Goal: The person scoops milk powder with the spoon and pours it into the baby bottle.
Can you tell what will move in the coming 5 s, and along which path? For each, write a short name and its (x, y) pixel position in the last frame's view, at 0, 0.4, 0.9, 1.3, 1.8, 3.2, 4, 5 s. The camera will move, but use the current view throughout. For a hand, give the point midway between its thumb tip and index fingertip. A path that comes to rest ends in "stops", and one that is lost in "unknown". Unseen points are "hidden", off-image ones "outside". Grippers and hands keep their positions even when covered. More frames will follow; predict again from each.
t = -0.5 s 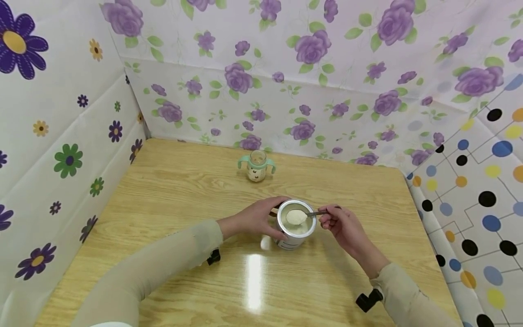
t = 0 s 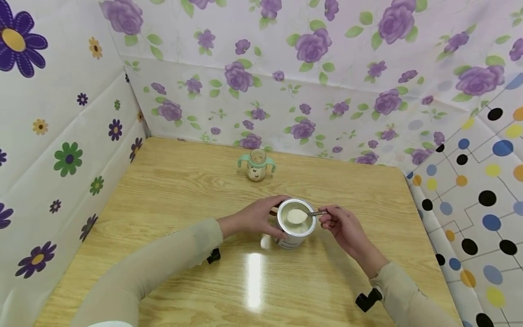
metal spoon: (310, 214) (309, 216) (309, 216) (308, 216) (310, 216) (313, 216) (312, 173) (273, 147)
right hand: (319, 208) (318, 208) (317, 209) (317, 209) (318, 209) (323, 209) (323, 168) (280, 140)

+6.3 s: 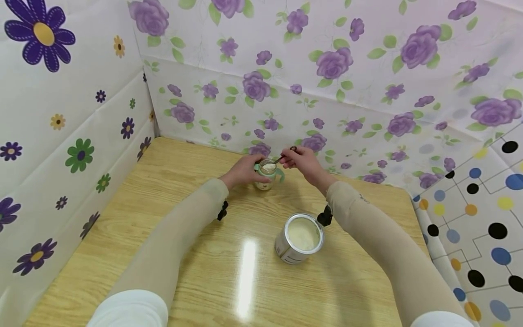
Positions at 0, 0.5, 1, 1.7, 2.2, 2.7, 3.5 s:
metal spoon: (278, 161) (279, 162) (279, 162) (279, 162) (295, 155) (323, 205) (316, 236)
right hand: (278, 153) (278, 157) (279, 158) (278, 157) (302, 149) (333, 194) (321, 224)

